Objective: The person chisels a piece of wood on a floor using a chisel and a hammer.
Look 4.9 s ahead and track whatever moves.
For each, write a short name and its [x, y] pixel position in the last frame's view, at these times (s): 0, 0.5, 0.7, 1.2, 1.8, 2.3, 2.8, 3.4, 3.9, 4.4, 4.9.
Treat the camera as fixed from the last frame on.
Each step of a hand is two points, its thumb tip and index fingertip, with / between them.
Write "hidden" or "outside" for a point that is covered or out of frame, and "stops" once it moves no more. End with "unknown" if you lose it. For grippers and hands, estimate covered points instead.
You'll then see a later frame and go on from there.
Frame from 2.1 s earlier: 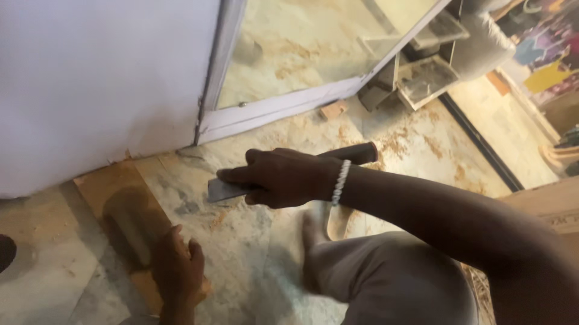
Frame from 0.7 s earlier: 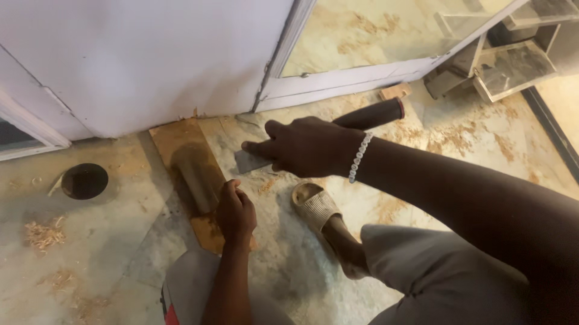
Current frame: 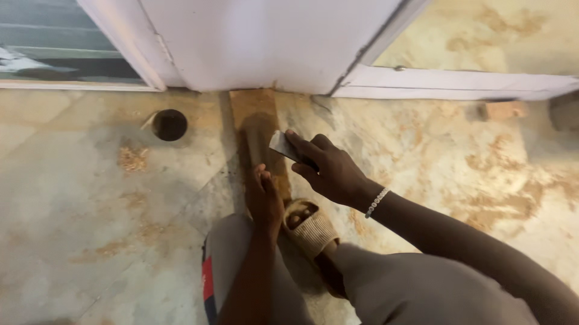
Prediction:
chisel with dark handle: [308, 161] [326, 165] [330, 176] [328, 166] [328, 176] [325, 157] [323, 152] [314, 146] [315, 149] [305, 153] [320, 154]
wooden sharpening board with dark hone: [261, 155] [251, 127] stops
left hand: [262, 173]/[260, 165] [290, 204]/[274, 176] [300, 214]/[272, 180] [299, 202]/[273, 169] [297, 203]/[272, 173] [293, 195]/[266, 160] [297, 193]/[266, 157] [284, 185]/[259, 148] [291, 189]/[264, 158] [282, 189]/[257, 157] [291, 188]/[266, 158]
right hand: [296, 169]/[289, 131] [287, 178]/[278, 164] [288, 186]/[280, 177] [286, 177]/[277, 164] [289, 184]/[278, 176] [283, 170]/[269, 158] [281, 164]/[267, 151] [275, 158]/[266, 146] [277, 164]/[270, 160] [271, 169]/[261, 159] [281, 168]/[272, 157]

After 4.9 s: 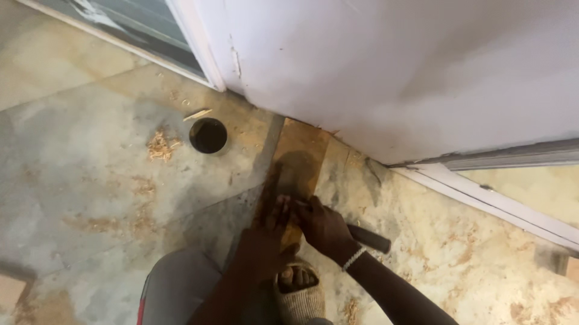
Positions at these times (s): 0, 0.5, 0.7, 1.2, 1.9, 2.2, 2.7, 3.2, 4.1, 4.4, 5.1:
chisel with dark handle: [343, 227] [338, 234] [346, 209] [347, 220] [311, 223] [319, 221] [315, 222] [315, 226] [313, 229] [313, 230] [343, 231]
small round metal cup: [208, 136] [208, 136] [208, 136] [208, 136] [172, 139] [204, 162] [259, 189] [262, 188] [264, 188] [264, 187] [228, 165]
left hand: [296, 243]/[288, 201] [291, 249]/[282, 206] [301, 222]/[295, 182] [301, 234]/[293, 196] [220, 145]/[181, 121] [239, 171]/[214, 138] [267, 203]/[264, 165] [268, 197]/[268, 165] [269, 200]/[269, 165] [268, 198]/[268, 166] [248, 176]/[209, 149]
right hand: [298, 217]/[295, 201] [293, 219]/[287, 203] [302, 197]/[299, 182] [300, 210]/[297, 191] [298, 227]/[297, 200] [308, 225]/[311, 198] [305, 225]/[307, 198] [307, 230]/[307, 202] [304, 234]/[306, 206] [303, 236]/[305, 207] [300, 222]/[298, 198]

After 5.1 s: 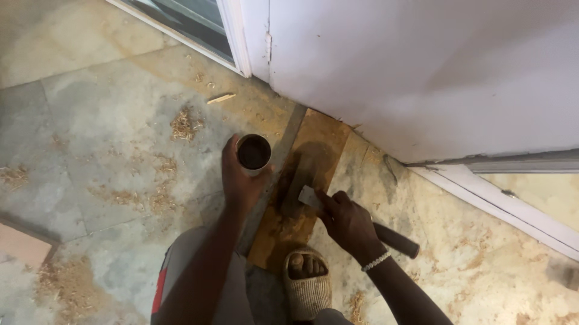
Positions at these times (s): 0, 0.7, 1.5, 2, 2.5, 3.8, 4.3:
chisel with dark handle: [362, 225] [358, 210] [361, 214] [354, 219] [361, 217] [381, 207] [377, 208]
wooden sharpening board with dark hone: [301, 189] [301, 189] [301, 189] [301, 189] [306, 190] [325, 194] [325, 194]
left hand: [270, 166]/[236, 137] [319, 228]/[313, 188] [309, 228]/[308, 183] [304, 234]/[299, 192] [280, 231]/[264, 227] [330, 235]/[328, 200] [324, 234]/[326, 194]
right hand: [319, 213]/[318, 189] [319, 199]/[316, 180] [323, 203]/[316, 187] [321, 209]/[310, 192] [326, 203]/[324, 183] [337, 204]/[336, 194] [335, 202]/[333, 186]

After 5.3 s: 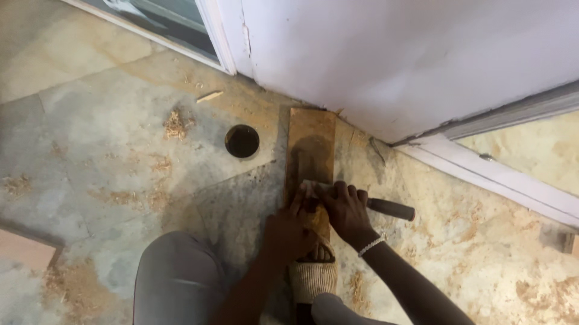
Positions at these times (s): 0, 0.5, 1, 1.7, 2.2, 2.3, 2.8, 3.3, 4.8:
chisel with dark handle: [359, 201] [362, 202] [364, 193] [368, 207] [369, 196] [370, 189] [373, 202] [374, 223] [358, 180]
left hand: [312, 232]/[310, 194] [317, 229]/[309, 194] [323, 215]/[312, 179] [324, 228]/[313, 186] [322, 224]/[312, 183] [321, 216]/[313, 175] [324, 228]/[317, 188] [324, 241]/[317, 203] [309, 200]/[305, 173]
right hand: [326, 201]/[315, 184] [330, 200]/[316, 184] [334, 194]/[319, 176] [324, 200]/[322, 183] [321, 193]/[321, 179] [320, 186]/[320, 173] [324, 203]/[323, 187] [327, 216]/[324, 198] [313, 181]/[316, 170]

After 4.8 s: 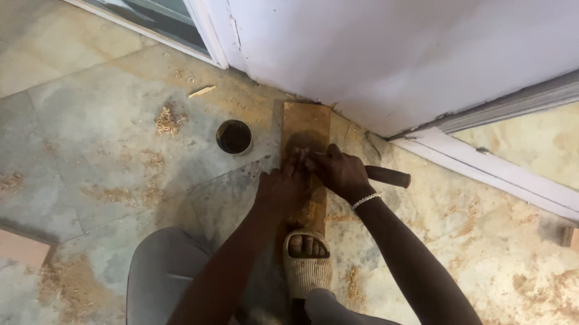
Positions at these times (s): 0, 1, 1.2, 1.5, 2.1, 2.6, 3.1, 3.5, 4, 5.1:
chisel with dark handle: [356, 169] [358, 178] [355, 182] [361, 189] [358, 179] [361, 184] [365, 200] [371, 194] [371, 198] [364, 178]
left hand: [306, 190]/[303, 163] [315, 215]/[307, 170] [315, 211]/[305, 168] [314, 224]/[311, 181] [313, 211]/[306, 168] [315, 213]/[308, 170] [315, 230]/[309, 189] [306, 193]/[316, 169] [304, 211]/[315, 174] [320, 203]/[308, 165]
right hand: [310, 170]/[314, 159] [315, 181]/[313, 168] [312, 181]/[312, 167] [316, 191]/[316, 179] [313, 177]/[308, 161] [313, 185]/[309, 168] [317, 198]/[314, 181] [322, 185]/[321, 170] [322, 190]/[323, 174] [319, 177]/[316, 162]

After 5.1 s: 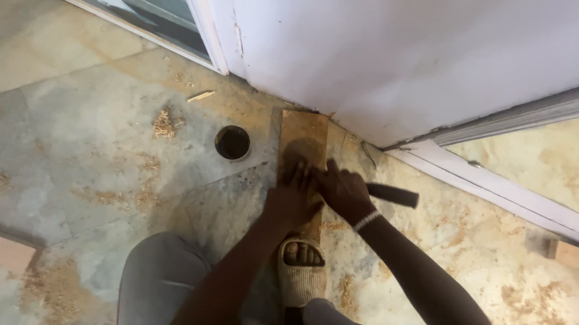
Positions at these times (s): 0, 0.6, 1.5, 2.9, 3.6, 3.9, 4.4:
chisel with dark handle: [362, 187] [365, 206] [365, 183] [362, 202] [363, 185] [363, 216] [359, 217]
left hand: [318, 210]/[306, 172] [320, 236]/[311, 193] [315, 215]/[311, 172] [300, 232]/[305, 185] [304, 216]/[305, 172] [301, 241]/[305, 199] [298, 242]/[303, 203]
right hand: [317, 185]/[315, 170] [323, 195]/[313, 186] [323, 181]/[319, 168] [323, 197]/[311, 183] [324, 180]/[315, 169] [322, 209]/[312, 194] [316, 212]/[309, 197]

